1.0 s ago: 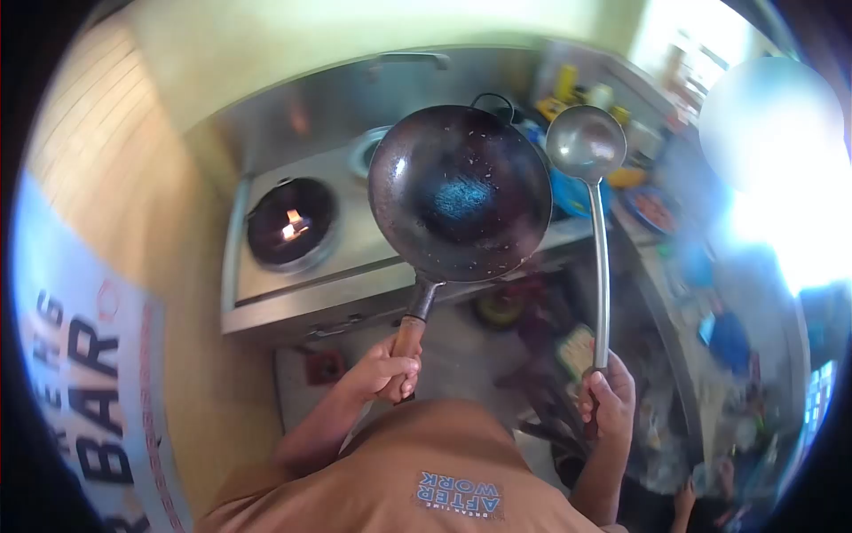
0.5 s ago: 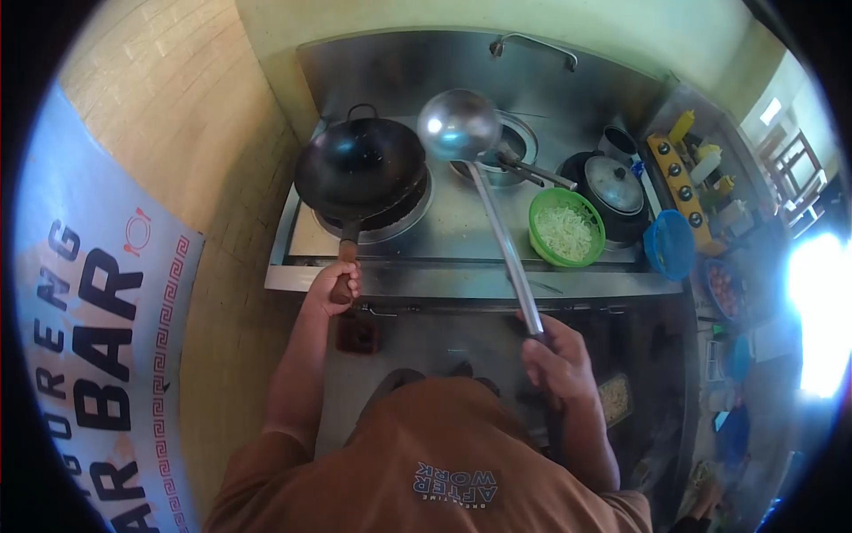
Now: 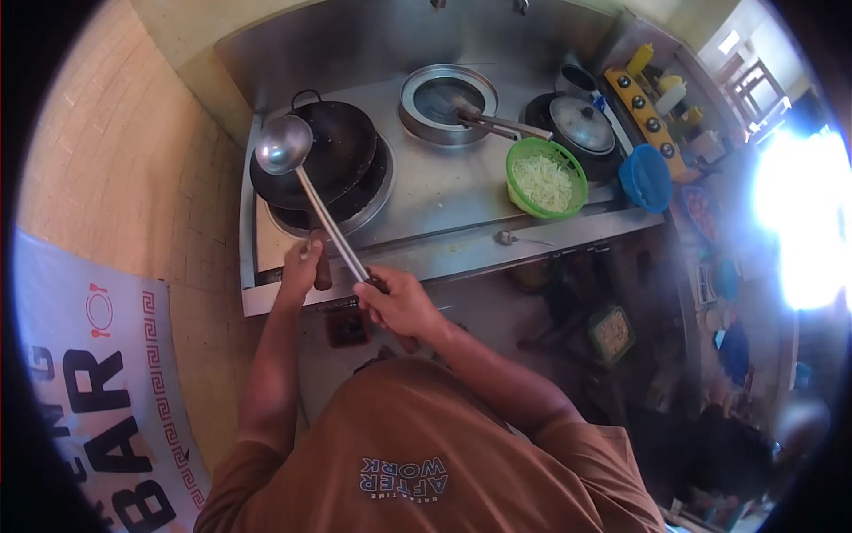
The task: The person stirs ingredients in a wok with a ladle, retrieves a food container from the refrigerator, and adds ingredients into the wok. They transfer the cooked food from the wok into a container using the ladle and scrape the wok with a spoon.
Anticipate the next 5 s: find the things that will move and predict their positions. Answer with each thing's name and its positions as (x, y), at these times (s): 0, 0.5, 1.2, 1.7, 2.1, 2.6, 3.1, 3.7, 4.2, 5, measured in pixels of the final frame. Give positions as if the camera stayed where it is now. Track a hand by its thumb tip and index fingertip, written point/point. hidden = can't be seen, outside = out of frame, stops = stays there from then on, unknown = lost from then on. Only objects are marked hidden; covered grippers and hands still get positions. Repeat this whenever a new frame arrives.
long steel ladle: (318, 207) (259, 188) (242, 246) (263, 257) (275, 251) (262, 271) (246, 303) (243, 313) (248, 328) (231, 322)
small metal spoon: (519, 240) (515, 238) (394, 152) (298, 126) (345, 152) (345, 146) (337, 146) (340, 175) (305, 136) (322, 174)
left hand: (316, 243)/(320, 244) (279, 236)/(279, 244) (283, 284)/(272, 292) (318, 283)/(301, 290) (330, 282)/(308, 289) (316, 303)/(297, 309) (304, 331)/(286, 336) (303, 337)/(284, 344) (306, 344)/(287, 354) (293, 344)/(273, 351)
right hand: (359, 287)/(356, 286) (525, 247)/(533, 233) (422, 159)/(419, 158) (327, 121)/(319, 125) (365, 132)/(360, 142) (368, 134)/(368, 140) (363, 135)/(357, 142) (362, 156)/(356, 164) (335, 132)/(324, 134) (350, 165)/(341, 171)

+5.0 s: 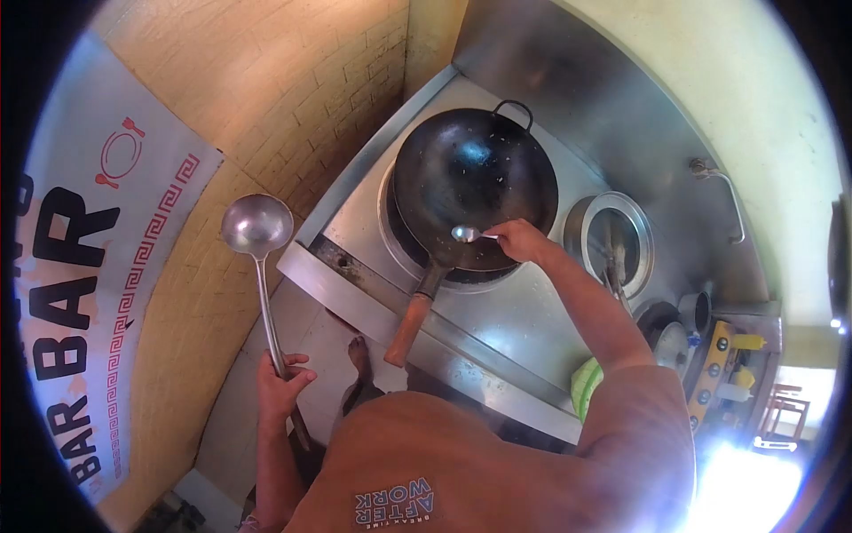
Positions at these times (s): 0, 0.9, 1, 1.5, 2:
long steel ladle: (264, 293) (234, 289) (230, 278) (267, 246) (378, 196)
small metal spoon: (475, 235) (449, 270) (442, 312) outside (519, 393)
left hand: (314, 374)/(288, 358) (279, 368)/(257, 350) (273, 361)/(252, 342) (276, 327)/(266, 312) (362, 252)/(371, 270)
right hand: (500, 237)/(487, 230) (484, 281)/(472, 274) (495, 325)/(478, 312) outside (526, 407)/(529, 400)

